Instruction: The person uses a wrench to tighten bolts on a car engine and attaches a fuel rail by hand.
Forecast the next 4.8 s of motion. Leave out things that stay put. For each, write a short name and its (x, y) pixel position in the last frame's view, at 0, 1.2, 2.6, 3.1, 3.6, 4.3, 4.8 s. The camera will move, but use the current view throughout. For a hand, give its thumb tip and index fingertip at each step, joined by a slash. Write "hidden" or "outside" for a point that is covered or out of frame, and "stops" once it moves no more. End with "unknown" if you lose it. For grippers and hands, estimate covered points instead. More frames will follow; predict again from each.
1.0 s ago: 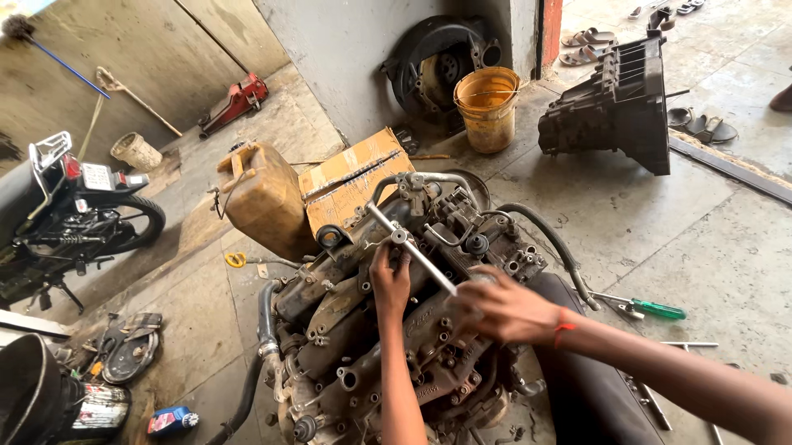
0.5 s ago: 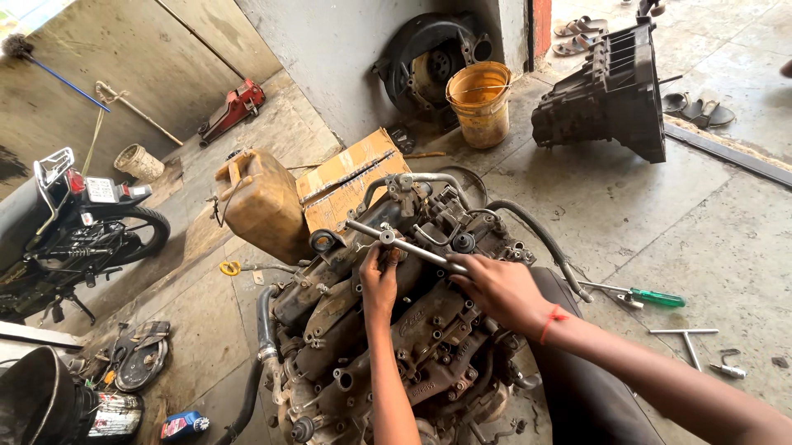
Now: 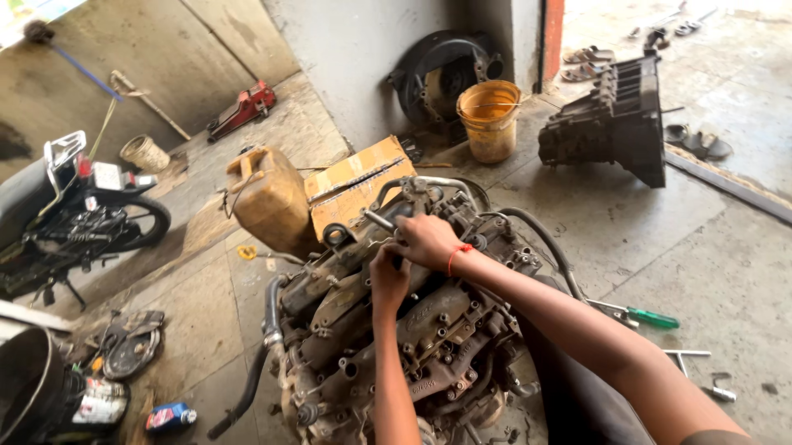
left hand: (409, 252)/(404, 248) (414, 254)/(402, 246) (410, 250)/(408, 239) (410, 250)/(408, 237) (410, 247)/(404, 239) (390, 252)/(389, 238) (383, 268)/(356, 267)

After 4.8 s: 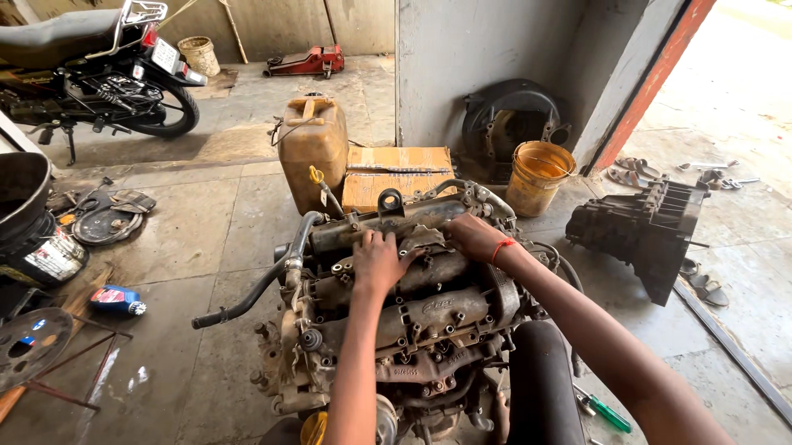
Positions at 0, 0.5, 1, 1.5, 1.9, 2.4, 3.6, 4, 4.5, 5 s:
small flat metal bracket: (423, 237) (423, 237) (423, 237) (423, 237) (423, 237) (423, 237) (427, 220) (497, 356) (518, 394) (517, 394)
long metal fuel rail: (386, 257) (386, 257) (386, 257) (386, 257) (386, 257) (386, 257) (396, 254) (399, 252) (400, 249) (401, 209)
left hand: (416, 253)/(389, 241) (414, 252)/(387, 247) (417, 253)/(389, 246) (417, 256)/(388, 252) (418, 254)/(389, 250) (417, 255)/(390, 254) (423, 260)/(398, 247) (421, 256)/(400, 244) (422, 258)/(397, 248) (404, 221)/(389, 217)
right hand: (448, 243)/(450, 238) (451, 244)/(450, 241) (448, 244)/(455, 239) (451, 242)/(445, 240) (452, 243)/(449, 243) (455, 235)/(449, 230) (440, 216)/(443, 220) (522, 352)/(540, 356) (527, 403)/(534, 403) (523, 398)/(531, 396)

